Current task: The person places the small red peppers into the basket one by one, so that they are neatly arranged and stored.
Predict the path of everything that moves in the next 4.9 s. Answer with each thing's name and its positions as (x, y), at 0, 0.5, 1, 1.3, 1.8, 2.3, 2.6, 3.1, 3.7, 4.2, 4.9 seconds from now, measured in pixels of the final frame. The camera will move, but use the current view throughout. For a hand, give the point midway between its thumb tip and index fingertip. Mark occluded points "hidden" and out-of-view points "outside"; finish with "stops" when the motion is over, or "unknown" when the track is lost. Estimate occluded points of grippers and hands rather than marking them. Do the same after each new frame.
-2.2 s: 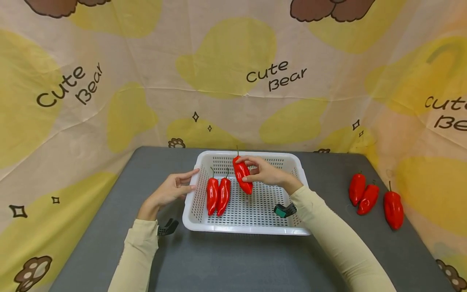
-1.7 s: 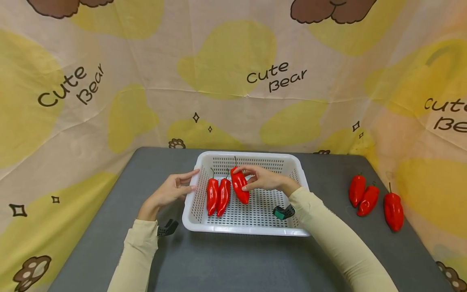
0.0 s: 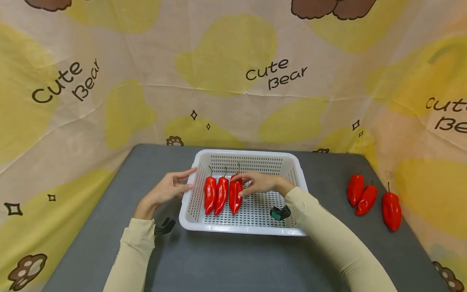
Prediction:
right hand: (232, 188) (232, 188) (233, 190) (233, 193) (232, 191) (236, 175) (242, 169) (259, 165) (285, 163) (305, 161) (334, 166)

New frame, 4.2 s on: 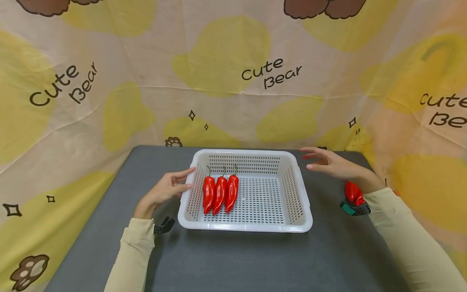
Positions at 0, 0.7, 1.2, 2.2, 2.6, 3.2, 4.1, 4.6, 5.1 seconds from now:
small red pepper: (352, 191) (352, 191) (352, 191) (350, 185) (345, 180) (343, 182) (337, 167) (323, 157) (292, 151)
right hand: (302, 160) (330, 163) (350, 164) (349, 175) (340, 175) (338, 175) (333, 158) (321, 149) (294, 143)

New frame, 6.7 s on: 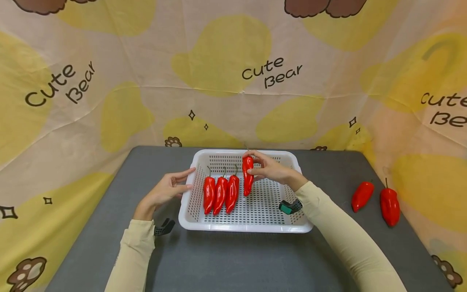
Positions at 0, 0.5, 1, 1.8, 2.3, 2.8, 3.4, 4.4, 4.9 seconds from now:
small red pepper: (248, 174) (248, 181) (250, 190) (245, 193) stops
right hand: (242, 165) (241, 171) (242, 180) (240, 182) (239, 182) (239, 182) (243, 183) (241, 180) (247, 172)

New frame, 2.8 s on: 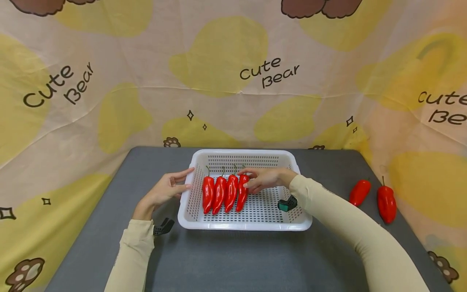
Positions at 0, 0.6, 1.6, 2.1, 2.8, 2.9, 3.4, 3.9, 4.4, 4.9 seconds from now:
right hand: (237, 182) (241, 183) (239, 179) (245, 172) (264, 162) (267, 162) (287, 161) (311, 159) (337, 163) (358, 170)

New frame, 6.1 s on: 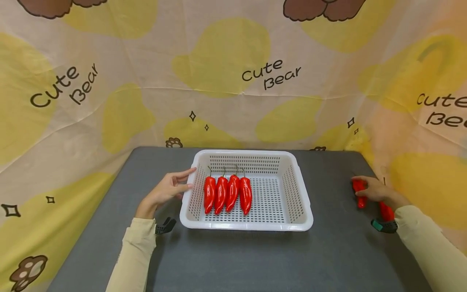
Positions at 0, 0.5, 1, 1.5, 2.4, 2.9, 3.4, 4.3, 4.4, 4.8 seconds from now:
small red pepper: (360, 192) (348, 175) (325, 163) (294, 172) (273, 182) (265, 186) (259, 190) (258, 192) (258, 192) (260, 196)
right hand: (353, 187) (341, 168) (322, 154) (292, 164) (268, 176) (261, 180) (257, 184) (255, 190) (255, 191) (255, 196)

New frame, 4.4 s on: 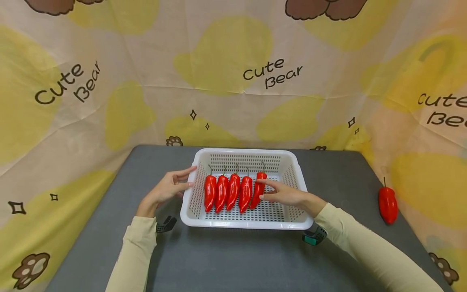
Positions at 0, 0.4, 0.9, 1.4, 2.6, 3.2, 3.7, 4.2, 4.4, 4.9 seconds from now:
small red pepper: (258, 190) (261, 194) (266, 195) (260, 195) stops
right hand: (256, 190) (256, 194) (256, 191) (254, 191) (260, 180) (272, 171) (289, 168) (314, 165) (325, 165) (352, 165)

